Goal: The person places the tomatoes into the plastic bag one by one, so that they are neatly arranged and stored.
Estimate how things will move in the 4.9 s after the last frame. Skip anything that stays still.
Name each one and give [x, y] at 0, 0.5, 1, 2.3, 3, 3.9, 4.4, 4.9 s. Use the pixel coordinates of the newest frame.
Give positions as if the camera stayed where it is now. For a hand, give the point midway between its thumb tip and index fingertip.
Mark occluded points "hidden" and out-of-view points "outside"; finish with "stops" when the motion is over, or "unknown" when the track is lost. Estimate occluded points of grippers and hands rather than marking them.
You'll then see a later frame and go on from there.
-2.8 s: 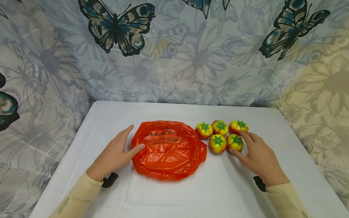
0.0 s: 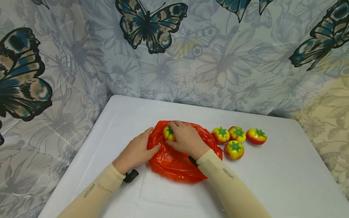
yellow-red tomato: [256, 137] [256, 137] [256, 137] [256, 137] [257, 135] [261, 133] [240, 127] [200, 128]
right hand: [172, 134] [171, 135] [181, 131] [263, 132] [259, 133] [263, 132] [242, 126] [200, 129]

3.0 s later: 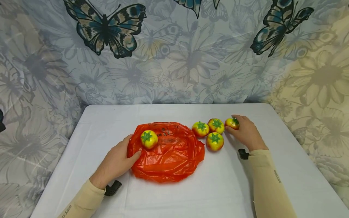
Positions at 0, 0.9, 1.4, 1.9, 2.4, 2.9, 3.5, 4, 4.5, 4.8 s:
yellow-red tomato: [233, 124] [235, 122] [215, 119] [176, 126] [165, 135] stops
right hand: [234, 122] [237, 121] [216, 118] [176, 127] [166, 135] [165, 138] [165, 138] [165, 138] [165, 138] [171, 133]

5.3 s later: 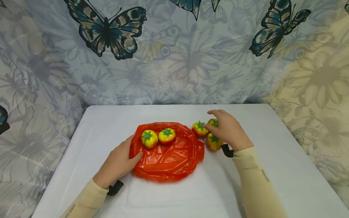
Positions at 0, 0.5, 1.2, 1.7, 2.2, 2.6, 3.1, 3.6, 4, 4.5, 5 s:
yellow-red tomato: [214, 125] [214, 125] [214, 125] [216, 125] [217, 125] [219, 124] [218, 121] [187, 129] [166, 141] [152, 153] [149, 157]
right hand: [211, 121] [221, 122] [218, 122] [218, 123] [218, 123] [221, 121] [221, 119] [188, 127] [166, 141] [152, 153] [148, 157]

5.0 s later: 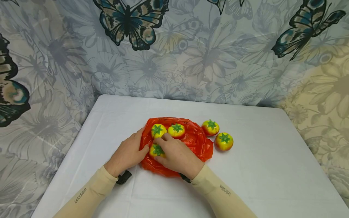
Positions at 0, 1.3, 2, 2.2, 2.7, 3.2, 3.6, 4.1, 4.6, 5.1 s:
yellow-red tomato: [224, 142] [224, 142] [226, 141] [225, 141] [228, 139] [224, 136] [212, 134] [194, 137] [184, 145] [181, 150]
right hand: [158, 152] [203, 139] [227, 139] [227, 140] [229, 139] [225, 136] [214, 134] [195, 137] [185, 146] [182, 151]

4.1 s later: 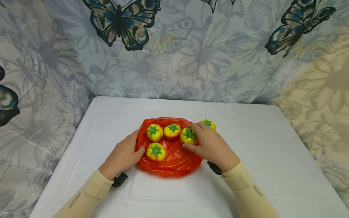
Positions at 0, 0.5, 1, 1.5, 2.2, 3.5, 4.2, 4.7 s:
yellow-red tomato: [189, 136] [179, 145] [177, 150] [176, 152] stops
right hand: [190, 137] [180, 145] [178, 151] [176, 154] [175, 155] [209, 122] [208, 124] [209, 125]

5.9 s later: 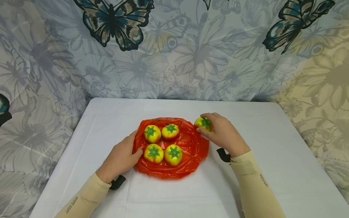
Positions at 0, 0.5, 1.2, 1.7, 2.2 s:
yellow-red tomato: [203, 125] [197, 128] [186, 136] [184, 138] [184, 139]
right hand: [204, 123] [197, 127] [187, 136] [184, 139] [184, 140]

